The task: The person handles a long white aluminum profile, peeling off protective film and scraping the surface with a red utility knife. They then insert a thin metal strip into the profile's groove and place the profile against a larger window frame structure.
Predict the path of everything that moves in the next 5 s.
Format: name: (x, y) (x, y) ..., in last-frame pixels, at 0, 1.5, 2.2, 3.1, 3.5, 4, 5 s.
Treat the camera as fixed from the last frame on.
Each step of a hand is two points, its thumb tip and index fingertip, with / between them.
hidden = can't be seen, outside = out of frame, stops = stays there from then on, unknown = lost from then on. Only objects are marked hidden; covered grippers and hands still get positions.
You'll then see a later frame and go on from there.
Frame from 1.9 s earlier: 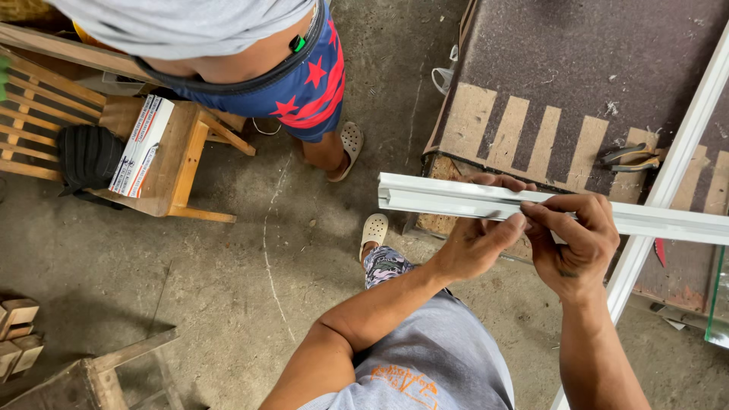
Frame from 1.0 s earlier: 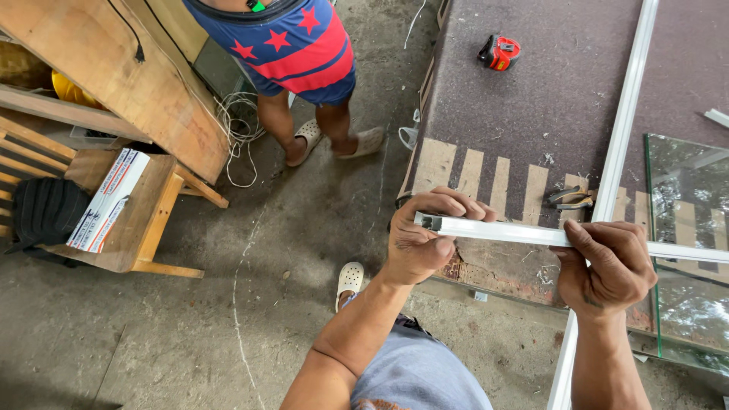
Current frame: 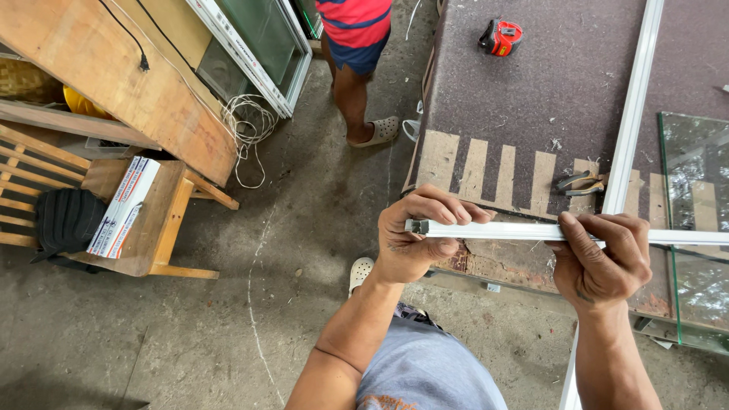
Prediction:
white aluminum profile: (652, 237) (623, 210) (617, 218) (619, 210) (582, 208) (591, 205) (583, 207)
left hand: (452, 249)/(451, 223) (435, 227)/(429, 212) (448, 252)/(434, 195) (454, 237)/(440, 210) (451, 227)/(438, 205) (442, 232)/(427, 217) (485, 224)/(468, 204)
right hand: (546, 234)/(562, 218) (475, 239)/(500, 203) (481, 222)/(497, 213) (486, 222)/(501, 207) (482, 234)/(509, 195) (483, 214)/(496, 201) (485, 212)/(498, 201)

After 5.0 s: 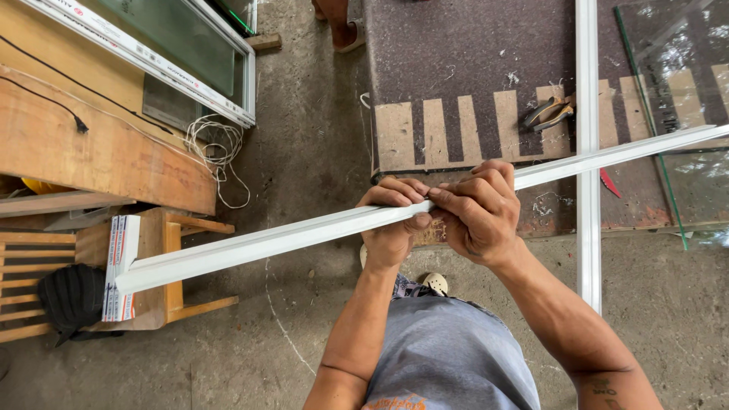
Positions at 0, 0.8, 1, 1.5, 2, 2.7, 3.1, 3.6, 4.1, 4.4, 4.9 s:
white aluminum profile: (518, 179) (463, 198) (467, 198) (478, 209) (472, 224) (466, 228) (498, 193) (513, 175) (496, 187) stops
left hand: (429, 220)/(408, 205) (362, 234)/(348, 215) (357, 236)/(342, 217) (362, 215)/(394, 204) (362, 248)/(365, 207) (299, 269)/(288, 242) (310, 263)/(303, 242) (309, 272)/(295, 251) (311, 265)/(299, 245) (313, 267)/(303, 247) (326, 278)/(311, 257)
right hand: (425, 208)/(434, 195) (439, 195)/(446, 196) (437, 198)/(444, 195) (325, 253)/(318, 218) (348, 239)/(341, 227) (349, 241)/(351, 232) (340, 258)/(332, 234) (420, 211)/(428, 195) (427, 200)/(434, 196) (430, 202)/(437, 197) (379, 239)/(384, 219)

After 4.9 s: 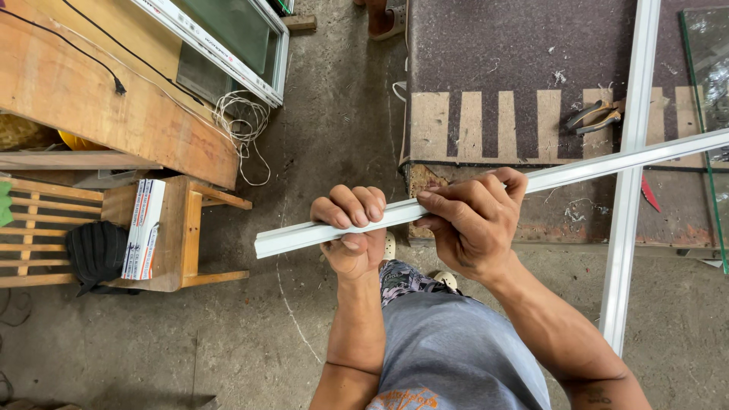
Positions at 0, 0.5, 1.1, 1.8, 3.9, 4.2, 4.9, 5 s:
white aluminum profile: (547, 178) (542, 178) (556, 171) (559, 165) (485, 199) (485, 201) (511, 196) (512, 196)
thin white metal strip: hidden hidden hidden hidden (495, 205) (494, 207) (524, 200) (524, 200)
left hand: (358, 247)/(346, 225) (404, 235)/(391, 213) (396, 245)/(376, 223) (388, 246)/(370, 225) (424, 256)/(442, 226) (415, 249)/(441, 231) (422, 239)/(440, 228) (421, 238)/(439, 229)
right hand: (414, 215)/(423, 196) (413, 214)/(423, 197) (448, 207)/(456, 192) (464, 205)/(475, 187) unknown

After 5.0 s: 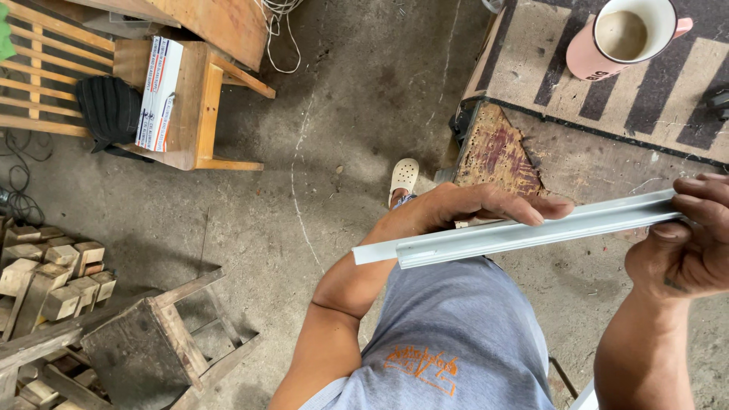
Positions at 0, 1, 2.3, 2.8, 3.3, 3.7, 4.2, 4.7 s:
white aluminum profile: (627, 205) (672, 179) (686, 228) (675, 221) (696, 212) (724, 213) (676, 207) (609, 132)
thin white metal strip: (644, 215) (685, 188) (703, 255) (685, 246) (703, 239) outside (725, 238) outside
left hand: (501, 242)/(528, 235) (491, 263)/(519, 240) (566, 316)/(613, 267) (575, 270)/(621, 252) (600, 268)/(648, 245) (617, 280)/(675, 261) (518, 285)/(553, 251) (411, 189)/(422, 183)
right hand: (661, 228)/(678, 200) (664, 215)/(665, 173) unknown

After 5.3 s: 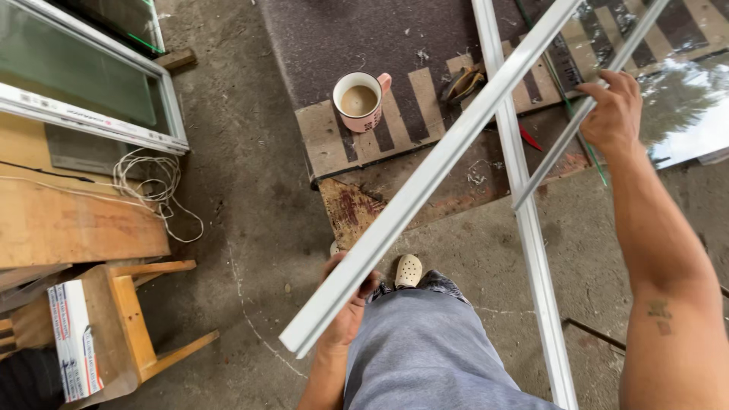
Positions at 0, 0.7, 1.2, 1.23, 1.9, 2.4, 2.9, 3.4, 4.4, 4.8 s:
white aluminum profile: (467, 128) (537, 113) (557, 133) (555, 137) (433, 143) (416, 127) (375, 164) (379, 163) (377, 138) (378, 127)
thin white metal strip: (592, 100) (540, 120) stops
pink coffee mug: (359, 102) (359, 102) (362, 24) (363, 19) outside outside outside hidden hidden hidden
red utility knife: (527, 137) (527, 137) (527, 137) (527, 137) (527, 137) (527, 137) (527, 137) (488, 155) (479, 171) (528, 158)
left hand: (349, 278)/(348, 253) (373, 147)/(312, 118) (372, 76)/(340, 41) (373, 71)/(341, 35) outside (397, 10)/outside (385, 59)/(384, 39) (390, 67)/(381, 41) (384, 60)/(372, 39) (382, 58)/(369, 35)
right hand: (587, 110)/(581, 90) (514, 170)/(524, 149) (535, 202)/(554, 180) (529, 205)/(550, 183) (414, 218)/(434, 203) (392, 222)/(407, 203) (431, 207)/(435, 187) (501, 163)/(510, 162) (506, 142)/(518, 150) (558, 137)/(560, 139)

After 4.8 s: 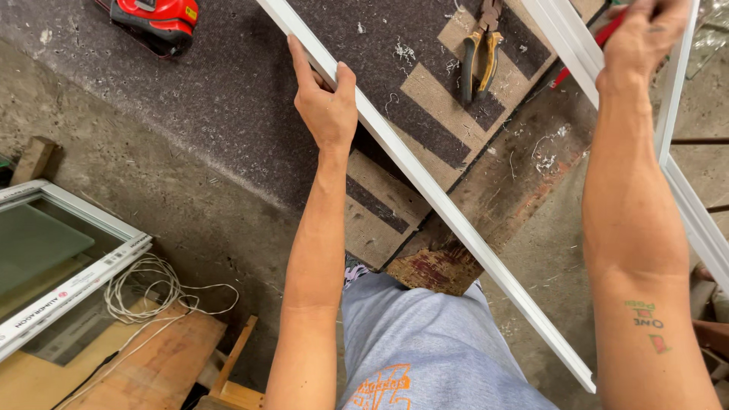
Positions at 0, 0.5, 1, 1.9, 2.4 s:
white aluminum profile: (419, 177) (401, 181) (382, 163) stops
red utility knife: (595, 43) (464, 24) outside outside (314, 33)
left hand: (342, 66)/(289, 37) (319, 57)/(291, 35) (315, 57)/(287, 39) (309, 50)/(282, 35) (312, 50)/(286, 34)
right hand: outside (484, 41)/(485, 23) (299, 1)/outside outside (317, 30)/(306, 17)

